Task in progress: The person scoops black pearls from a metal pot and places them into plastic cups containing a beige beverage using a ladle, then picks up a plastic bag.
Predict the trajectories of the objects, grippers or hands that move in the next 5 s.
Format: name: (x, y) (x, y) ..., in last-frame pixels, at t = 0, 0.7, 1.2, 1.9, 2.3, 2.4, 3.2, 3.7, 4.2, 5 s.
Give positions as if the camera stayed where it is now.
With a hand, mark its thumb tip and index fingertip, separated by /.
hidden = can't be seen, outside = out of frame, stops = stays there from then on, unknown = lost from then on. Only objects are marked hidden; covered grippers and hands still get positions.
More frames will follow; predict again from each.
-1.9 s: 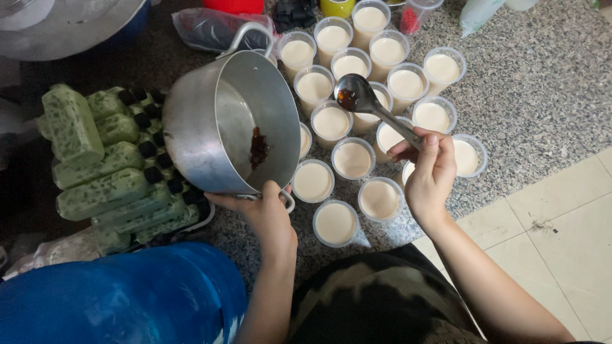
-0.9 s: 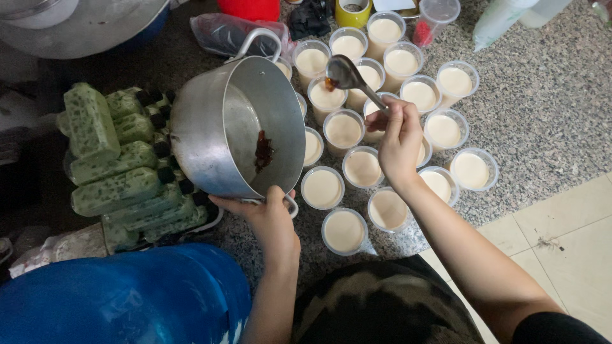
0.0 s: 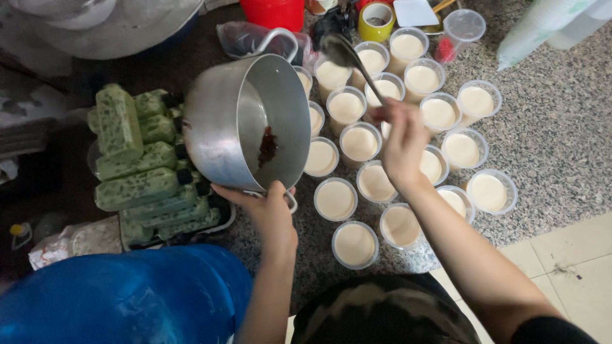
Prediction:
metal pot with two handles: (247, 123) (251, 118) (259, 94) (389, 24) (434, 36) (445, 41) (457, 55) (362, 51) (287, 49) (338, 15)
metal ladle: (355, 62) (295, 139) (308, 134) (406, 75) (451, 89) (468, 95) (499, 112) (388, 101) (327, 93) (364, 61)
left hand: (279, 185)/(214, 188) (276, 185)/(216, 175) (283, 167)/(223, 153) (392, 93)/(332, 73) (435, 103)/(371, 79) (443, 106)/(381, 80) (455, 120)/(391, 95) (379, 116)/(313, 104) (311, 106)/(251, 104) (346, 72)/(292, 55)
right hand: (398, 108)/(389, 100) (323, 177)/(323, 156) (353, 152)/(338, 143) (433, 109)/(427, 97) (475, 133)/(470, 119) (490, 144)/(487, 129) (532, 167)/(528, 149) (414, 136)/(406, 121) (354, 117)/(345, 108) (385, 93)/(378, 92)

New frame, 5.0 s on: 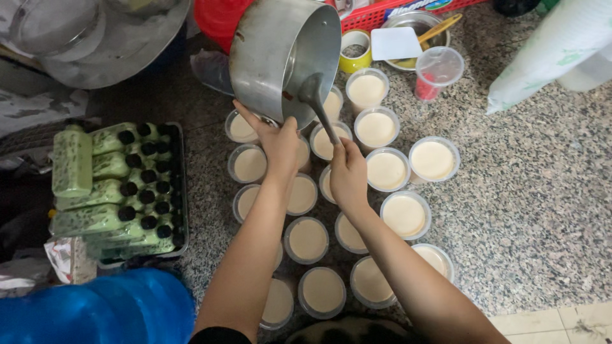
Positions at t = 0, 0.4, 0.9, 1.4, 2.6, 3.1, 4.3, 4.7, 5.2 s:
metal pot with two handles: (285, 60) (294, 61) (299, 56) (298, 92) outside outside outside outside outside
metal ladle: (318, 108) (315, 111) (327, 115) (337, 151) outside outside outside outside outside
left hand: (292, 121)/(236, 100) (298, 122)/(240, 96) (301, 115)/(236, 95) (309, 161)/(256, 139) outside outside outside outside outside
right hand: (338, 144)/(334, 140) (336, 143)/(333, 139) (349, 156)/(343, 150) (362, 185)/(359, 166) outside outside outside outside outside

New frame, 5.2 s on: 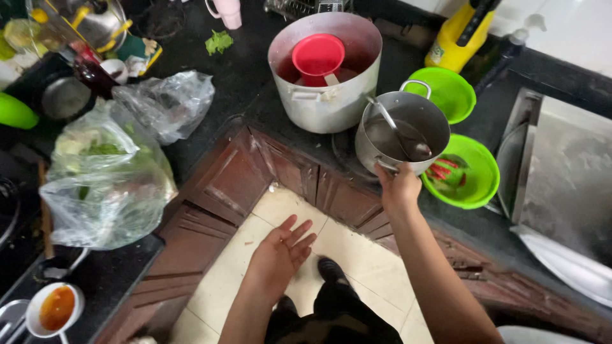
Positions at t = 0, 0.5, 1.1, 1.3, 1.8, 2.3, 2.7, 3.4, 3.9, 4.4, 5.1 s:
metal pot with two handles: (403, 133) (360, 106) hidden hidden hidden hidden hidden hidden hidden hidden hidden
metal ladle: (399, 131) (365, 99) hidden hidden hidden hidden hidden hidden hidden hidden hidden
left hand: (286, 233)/(295, 217) (290, 183)/(292, 175) outside/(170, 343) outside outside unknown
right hand: (401, 164)/(398, 159) (336, 144)/(332, 153) outside outside unknown

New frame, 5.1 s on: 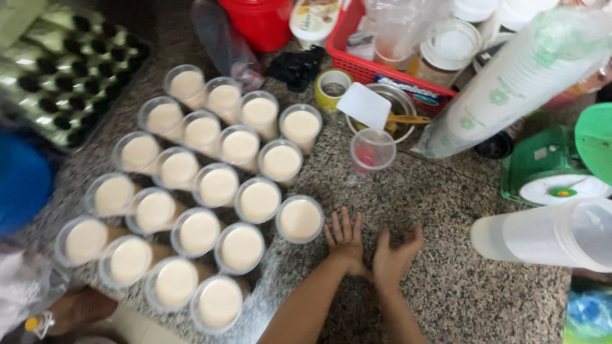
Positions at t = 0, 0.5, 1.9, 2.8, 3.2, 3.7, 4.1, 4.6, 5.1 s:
plastic bag of black lids: (226, 46) (226, 46) (224, 24) outside (281, 286) outside outside outside outside
left hand: (370, 279)/(355, 214) (389, 250)/(392, 236) (78, 111)/(111, 112) (86, 129)/(116, 121) (252, 343)/(253, 258) outside outside/(435, 340) outside outside
right hand: (385, 230)/(418, 226) (391, 256)/(387, 225) (260, 35)/(259, 42) outside outside outside outside outside outside

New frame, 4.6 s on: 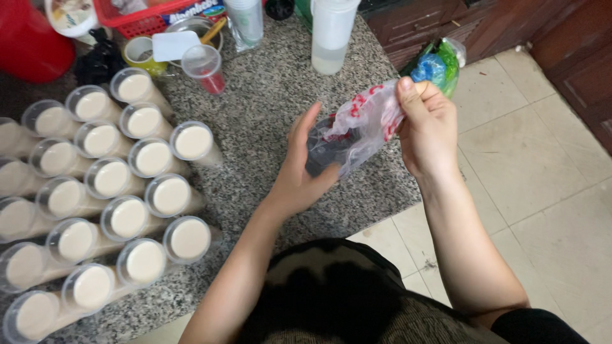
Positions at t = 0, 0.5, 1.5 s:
plastic bag of black lids: (350, 134) (346, 138) (319, 139)
left hand: (338, 168)/(317, 112) (321, 107)/(319, 100) (284, 94)/(284, 85)
right hand: (409, 83)/(401, 101) (410, 81)/(407, 105) (391, 75)/(387, 99)

